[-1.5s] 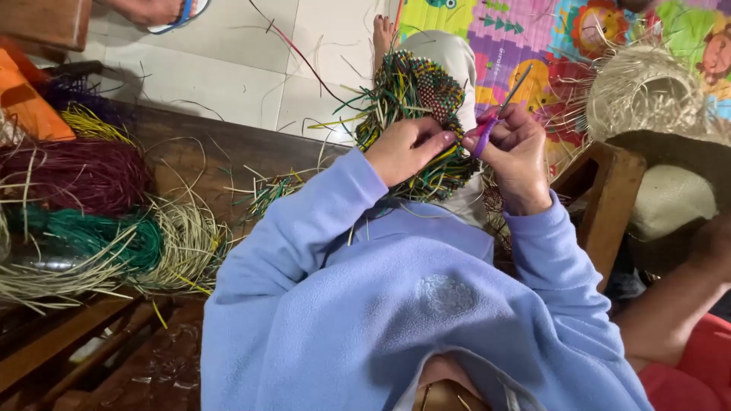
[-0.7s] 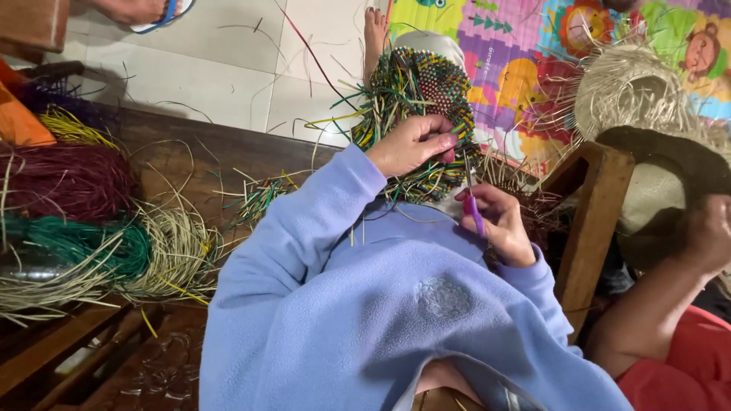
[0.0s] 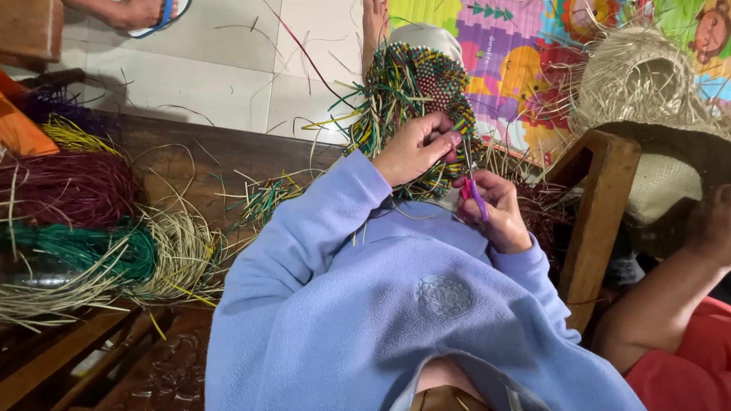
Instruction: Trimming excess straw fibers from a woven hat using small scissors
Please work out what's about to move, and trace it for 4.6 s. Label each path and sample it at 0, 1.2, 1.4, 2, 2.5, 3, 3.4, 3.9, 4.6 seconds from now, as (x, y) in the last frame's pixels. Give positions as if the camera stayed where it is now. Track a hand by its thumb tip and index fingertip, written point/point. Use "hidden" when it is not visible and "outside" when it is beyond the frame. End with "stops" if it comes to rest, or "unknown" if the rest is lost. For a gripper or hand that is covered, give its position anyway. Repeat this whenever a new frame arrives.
small scissors with purple and pink handles: (472, 180) (475, 184) (474, 184) (470, 186) (479, 184) (485, 176) (483, 177) (517, 140) (504, 123)
left hand: (456, 139)/(457, 142) (465, 150)/(469, 153) (465, 150)/(468, 152) (466, 152)/(469, 155) (466, 152)/(466, 156) (468, 154)/(468, 159) (468, 153)/(468, 159) (460, 150)/(462, 153) (255, 197)/(250, 194)
right hand: (468, 204)/(460, 185) (469, 207)/(463, 184) (469, 206)/(463, 185) (458, 204)/(456, 186) (472, 206)/(468, 187) (481, 198)/(477, 176) (479, 197)/(477, 177) (478, 154)/(505, 127) (480, 139)/(503, 120)

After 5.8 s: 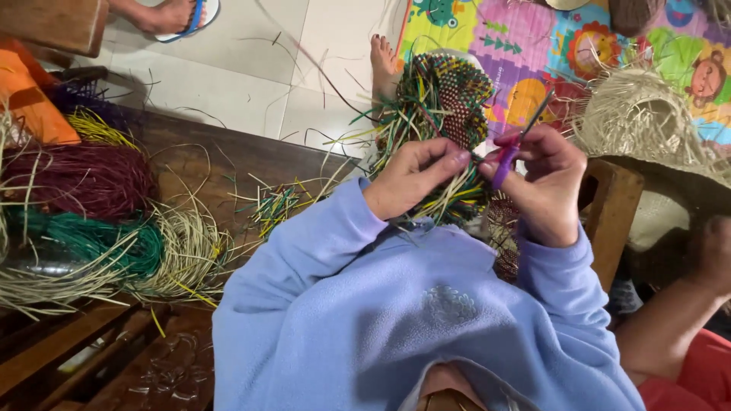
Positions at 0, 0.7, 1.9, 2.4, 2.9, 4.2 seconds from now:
small scissors with purple and pink handles: (519, 138) (508, 134) (498, 184) (492, 183) (497, 188) (529, 180)
left hand: (464, 160)/(461, 174) (455, 171)/(456, 163) (471, 167)/(468, 174) (470, 168)/(467, 174) (471, 169)/(469, 176) (471, 164)/(474, 165)
right hand: (478, 168)/(504, 141) (471, 157)/(493, 135) (510, 210)/(502, 192) (502, 209)/(496, 185) (506, 213)/(499, 189) (516, 199)/(522, 170)

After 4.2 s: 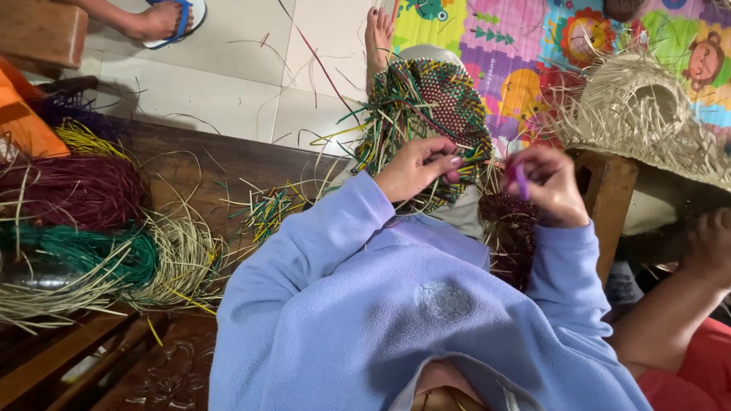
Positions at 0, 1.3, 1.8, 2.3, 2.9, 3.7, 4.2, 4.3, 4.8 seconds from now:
multicolored woven straw hat: (427, 126) (444, 128) (450, 133) (443, 131) (411, 139) stops
small scissors with purple and pink handles: (519, 171) (544, 114) (542, 111) (513, 123) (485, 128) (499, 173) (482, 166) stops
left hand: (458, 159)/(462, 160) (202, 179)/(197, 179) (222, 176)/(216, 164) (454, 149)/(455, 140) (435, 157)/(427, 157) (442, 178)/(436, 167) (442, 172)/(442, 168) (441, 169)/(442, 165) (445, 178)/(444, 171)
right hand: (507, 191)/(511, 162) (511, 134)/(542, 107) (512, 131)/(539, 103) (490, 146)/(512, 115) (456, 150)/(479, 121) (459, 187)/(487, 148) (453, 172)/(475, 150) stops

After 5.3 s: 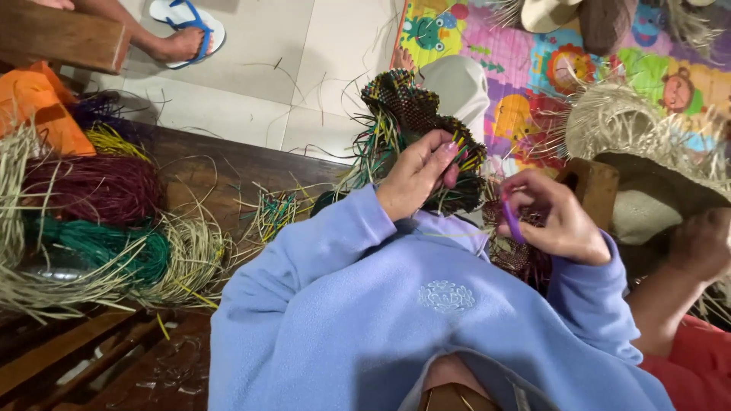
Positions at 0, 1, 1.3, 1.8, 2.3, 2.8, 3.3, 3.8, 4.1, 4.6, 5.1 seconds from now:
multicolored woven straw hat: (423, 131) (423, 130) (423, 131) (424, 134) (433, 134) (431, 136) (431, 136) (438, 140) (433, 144) stops
small scissors with purple and pink handles: (506, 208) (496, 186) (495, 188) (494, 190) (505, 193) (506, 191) (504, 193) (538, 135) (522, 128) (519, 144) (523, 155)
left hand: (451, 150)/(460, 154) (465, 159)/(473, 168) (467, 162)/(476, 169) (467, 165)/(476, 172) (474, 170)/(478, 177) (477, 172)/(482, 178) (479, 176)/(480, 184) (471, 173)/(475, 177) (315, 146)/(315, 131) (292, 236)/(291, 223) (273, 164)/(273, 157)
right hand: (504, 234)/(502, 195) (501, 211)/(497, 186) (497, 212)/(495, 188) (500, 214)/(498, 190) (511, 219)/(510, 193) (511, 216)/(508, 191) (510, 214)/(508, 193) (513, 140)/(537, 121) (495, 140)/(510, 123) (491, 156)/(513, 140) (485, 167)/(514, 146)

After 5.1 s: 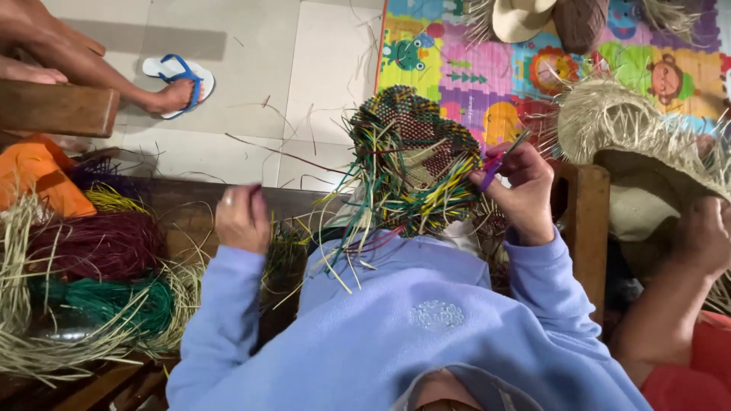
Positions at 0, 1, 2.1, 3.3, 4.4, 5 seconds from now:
multicolored woven straw hat: (417, 160) (402, 155) (394, 154) (399, 144) stops
small scissors with purple and pink handles: (500, 160) (476, 161) (459, 180) (474, 210) (468, 208) (469, 208)
left hand: (261, 193)/(260, 185) (444, 172)/(442, 148) (431, 201)/(426, 206) (442, 168)/(447, 178) (448, 172)/(450, 183) (453, 174)/(456, 186)
right hand: (465, 176)/(491, 152) (456, 176)/(474, 150) (438, 193)/(456, 169) (482, 232)/(474, 224) (468, 233)/(459, 210) (466, 231)/(466, 209)

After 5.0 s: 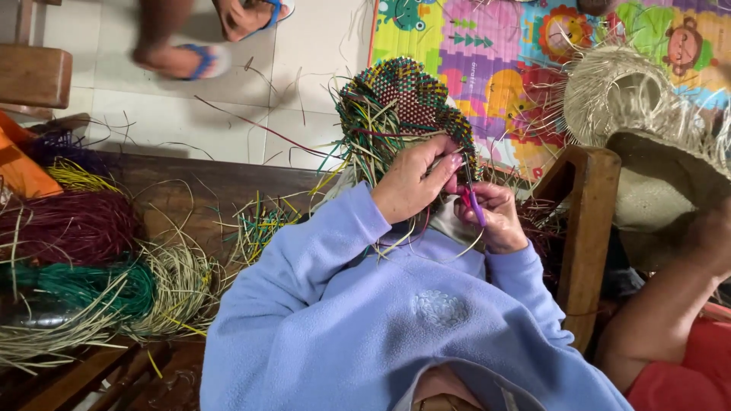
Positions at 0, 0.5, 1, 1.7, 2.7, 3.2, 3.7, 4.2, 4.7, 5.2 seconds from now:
multicolored woven straw hat: (404, 123) (404, 125) (403, 121) (399, 121) (417, 122) (400, 140) (397, 154) (405, 155) stops
small scissors with purple and pink handles: (471, 192) (475, 193) (475, 186) (483, 193) (502, 137) (479, 156) (474, 173) (488, 156) (483, 164) (485, 145)
left hand: (455, 158)/(459, 170) (456, 165)/(453, 171) (458, 162)/(444, 175) (449, 155)/(446, 163) (126, 201)/(119, 199) (229, 193)/(226, 182) (430, 168)/(429, 167) (441, 167)/(433, 182) (442, 170)/(445, 171) (449, 177)/(451, 178)
right hand: (467, 216)/(468, 193) (477, 220)/(475, 193) (481, 210)/(476, 183) (481, 215)/(482, 189) (485, 136)/(506, 125) (459, 152)/(479, 136) (450, 178)/(475, 153) (456, 183)/(475, 152) (458, 170)/(481, 149) (467, 175)/(480, 143)

